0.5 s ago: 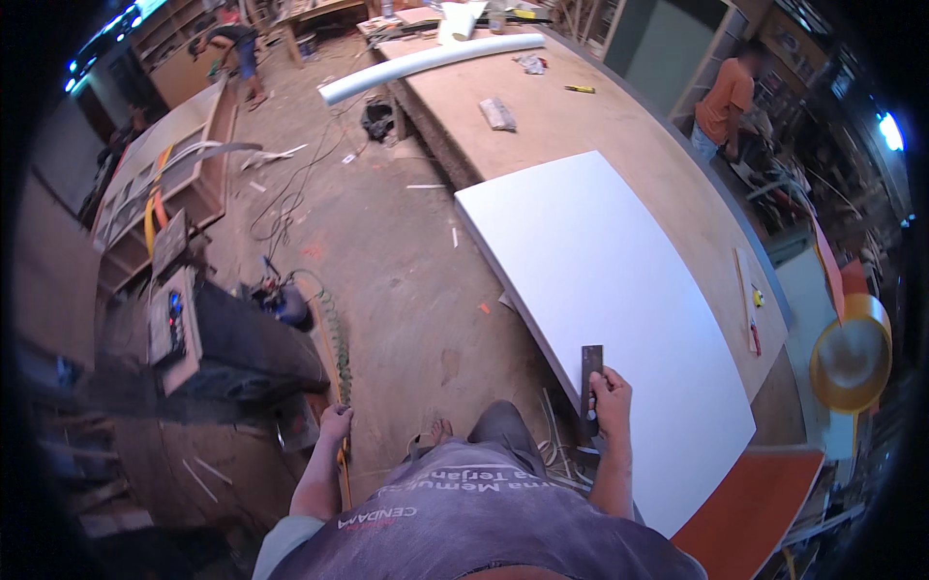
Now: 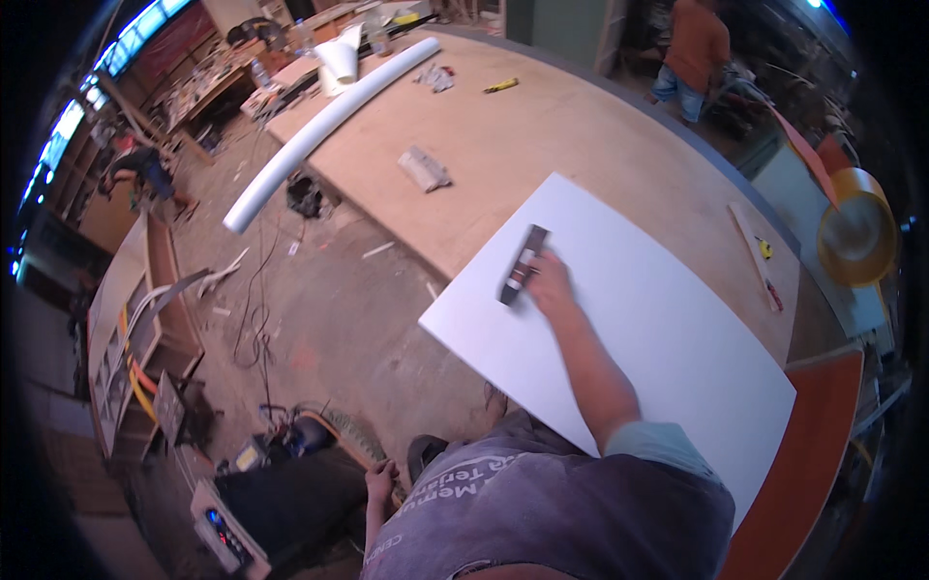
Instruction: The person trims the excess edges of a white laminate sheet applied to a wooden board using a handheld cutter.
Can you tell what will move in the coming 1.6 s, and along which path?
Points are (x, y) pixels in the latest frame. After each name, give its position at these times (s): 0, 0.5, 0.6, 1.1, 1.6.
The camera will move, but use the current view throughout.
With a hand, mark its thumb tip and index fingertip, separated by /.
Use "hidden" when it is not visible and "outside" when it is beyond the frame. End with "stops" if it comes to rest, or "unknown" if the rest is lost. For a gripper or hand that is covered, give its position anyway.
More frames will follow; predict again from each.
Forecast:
dark handheld edge cutter: (523, 264) (466, 188) stops
white laminated board: (617, 326) (617, 326) (617, 326) (645, 371) (658, 383)
left hand: (392, 461)/(393, 462) (362, 328)/(362, 330) (358, 293)/(358, 297) (513, 290)/(508, 294) (542, 450)/(536, 453)
right hand: (529, 262)/(526, 249) (521, 246)/(526, 242) (573, 317)/(580, 313) (624, 531)/(623, 533) (684, 515)/(673, 488)

